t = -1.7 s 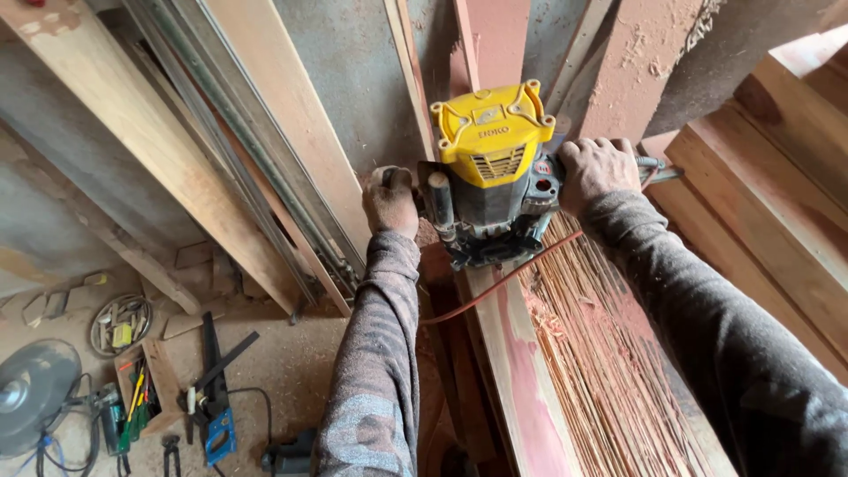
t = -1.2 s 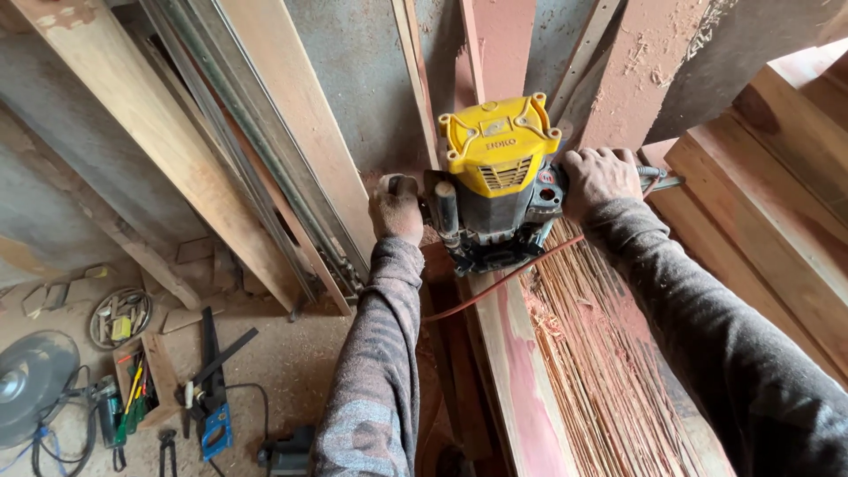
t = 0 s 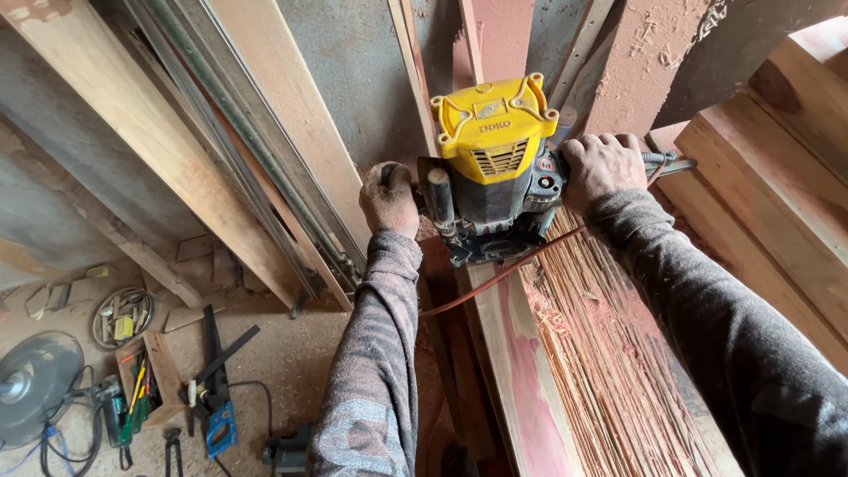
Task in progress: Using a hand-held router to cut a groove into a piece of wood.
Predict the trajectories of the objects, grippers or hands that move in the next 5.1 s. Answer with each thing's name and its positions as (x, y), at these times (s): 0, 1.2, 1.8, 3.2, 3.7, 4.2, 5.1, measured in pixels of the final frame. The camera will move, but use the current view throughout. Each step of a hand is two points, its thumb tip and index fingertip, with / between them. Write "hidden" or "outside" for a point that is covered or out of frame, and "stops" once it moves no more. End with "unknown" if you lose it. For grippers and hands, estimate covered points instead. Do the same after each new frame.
yellow and black plunge router: (493, 171) (494, 168) (501, 185) (504, 233) stops
left hand: (401, 171)/(403, 171) (401, 169)/(403, 169) (408, 183)/(410, 183) (403, 221)/(413, 225) (404, 227)/(414, 228) (406, 218)/(418, 220) (415, 224)/(418, 223)
right hand: (566, 175)/(562, 154) (567, 178)/(564, 155) (579, 186)/(577, 165) (581, 232)/(578, 204) (588, 236)/(587, 207) (587, 249)/(588, 200) (592, 220)/(595, 206)

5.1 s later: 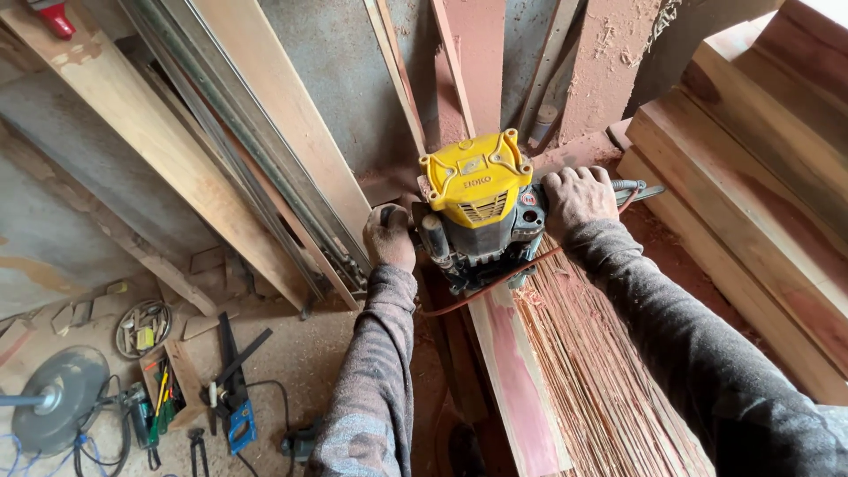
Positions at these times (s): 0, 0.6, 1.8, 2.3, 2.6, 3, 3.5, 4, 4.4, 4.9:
yellow and black plunge router: (478, 217) (484, 216) (490, 196) (497, 204) (499, 211) (480, 211) (475, 207) (473, 201) (474, 196) (478, 201)
left hand: (399, 212)/(403, 212) (399, 210)/(403, 212) (406, 195)/(406, 194) (411, 202)/(410, 202) (408, 207)/(411, 210) (396, 205)/(403, 205) (392, 208)/(394, 204) (394, 199)/(395, 197) (395, 194)/(396, 193) (398, 196)/(404, 196)
right hand: (548, 202)/(550, 190) (544, 200)/(546, 189) (544, 190)/(548, 175) (553, 197)/(554, 179) (557, 202)/(556, 184) (546, 198)/(548, 189) (542, 197)/(543, 185) (539, 189)/(539, 180) (536, 187)/(538, 175) (543, 190)/(544, 179)

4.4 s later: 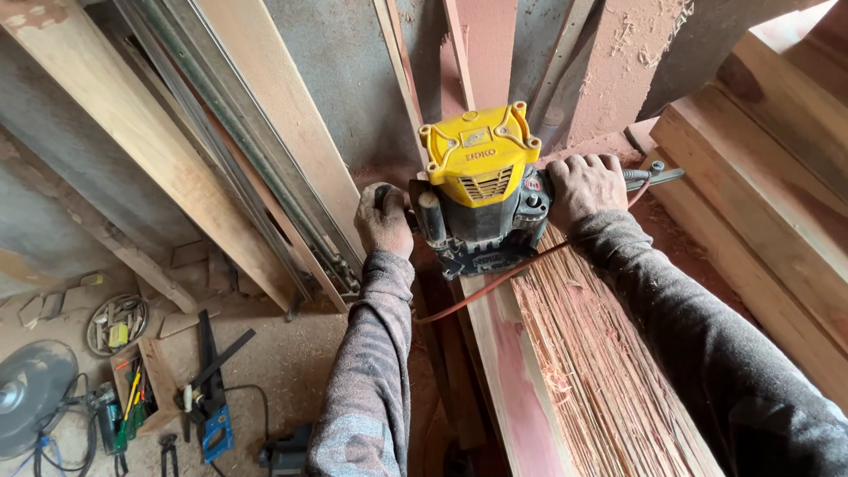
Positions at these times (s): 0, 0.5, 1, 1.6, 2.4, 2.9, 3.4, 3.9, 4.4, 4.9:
yellow and black plunge router: (480, 196) (485, 202) (478, 204) (479, 197) (486, 197) (481, 187) (477, 186) (476, 182) stops

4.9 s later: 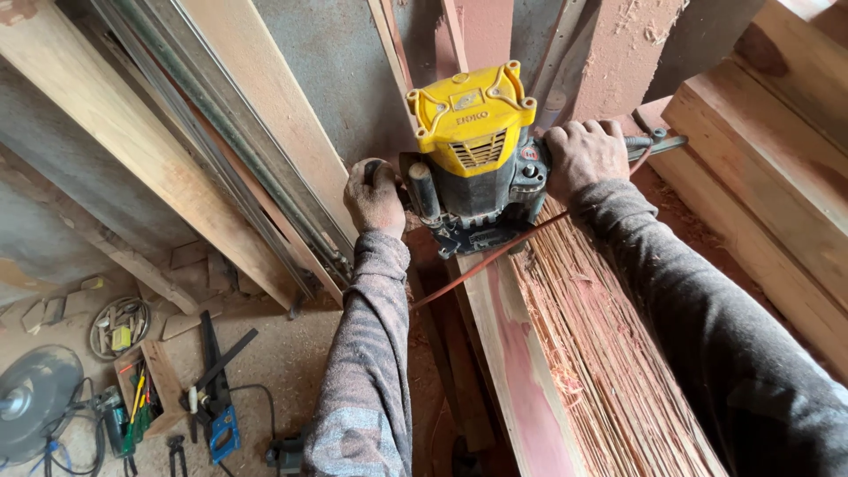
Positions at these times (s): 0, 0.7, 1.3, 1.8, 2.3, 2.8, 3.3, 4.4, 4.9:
yellow and black plunge router: (472, 163) (480, 191) (489, 211) (479, 213) (464, 166) (466, 158) (472, 166) (487, 214) (485, 186)
left hand: (385, 168)/(387, 165) (390, 189)/(395, 191) (396, 202)/(401, 201) (383, 194)/(388, 194) (380, 170)/(383, 168) (380, 161)/(384, 161) (391, 169)/(393, 171) (401, 206)/(402, 210) (384, 184)/(390, 184)
right hand: (544, 160)/(548, 143) (558, 181)/(558, 162) (565, 197)/(563, 181) (558, 190)/(553, 173) (540, 162)/(541, 149) (534, 151)/(537, 140) (544, 162)/(545, 147) (563, 197)/(563, 178) (567, 178)/(569, 158)

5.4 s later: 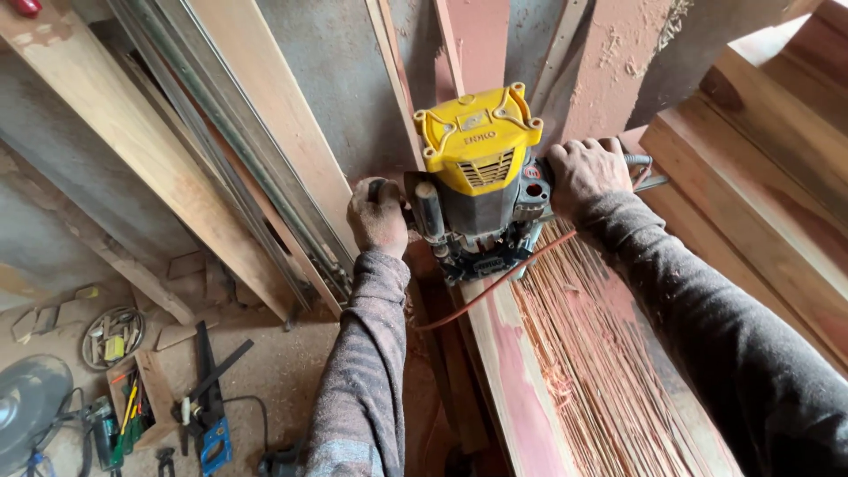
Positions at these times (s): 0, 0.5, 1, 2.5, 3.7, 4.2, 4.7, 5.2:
yellow and black plunge router: (478, 184) (471, 168) (470, 162) (472, 160) (471, 173) (469, 168) (475, 183) (476, 219)
left hand: (386, 185)/(391, 188) (387, 171)/(388, 172) (385, 163)/(386, 166) (386, 161)/(387, 163) (384, 173)/(390, 179) (386, 171)/(392, 175) (388, 181)/(394, 185) (394, 211)/(399, 213)
right hand: (556, 183)/(554, 164) (550, 173)/(546, 153) (543, 161)/(542, 147) (538, 156)/(536, 142) (538, 166)/(538, 153) (541, 164)/(541, 152) (546, 176)/(545, 161) (554, 206)/(552, 189)

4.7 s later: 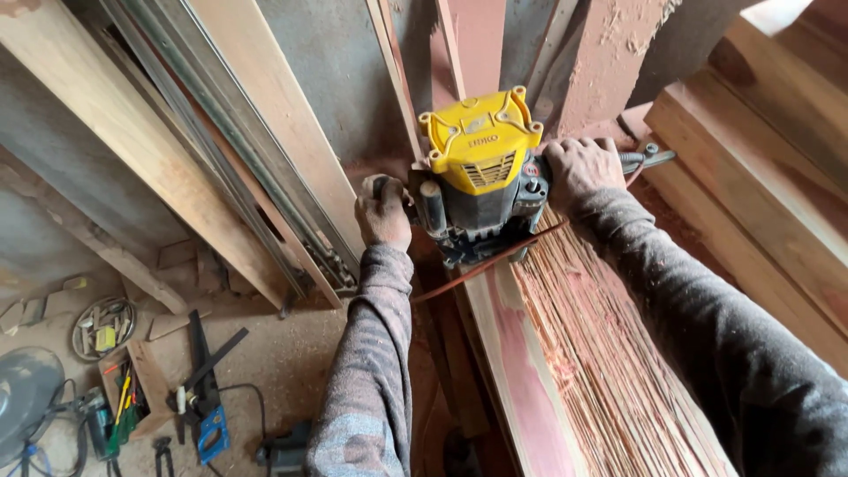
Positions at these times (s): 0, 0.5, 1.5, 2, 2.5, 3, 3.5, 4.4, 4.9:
yellow and black plunge router: (481, 183) (483, 220) (472, 168) (484, 203) (488, 220) (480, 177) (472, 182) (485, 208) (487, 214)
left hand: (392, 181)/(397, 185) (399, 213)/(404, 214) (389, 168)/(388, 167) (397, 200)/(400, 203) (400, 213)/(406, 214) (390, 179)/(394, 181) (387, 182)/(392, 186) (401, 208)/(407, 210) (400, 212)/(404, 212)
right hand: (554, 174)/(553, 159) (562, 206)/(560, 188) (540, 159)/(541, 146) (554, 194)/(555, 177) (561, 209)/(562, 192) (544, 175)/(547, 160) (542, 169)/(543, 161) (555, 202)/(555, 185) (558, 207)/(559, 187)

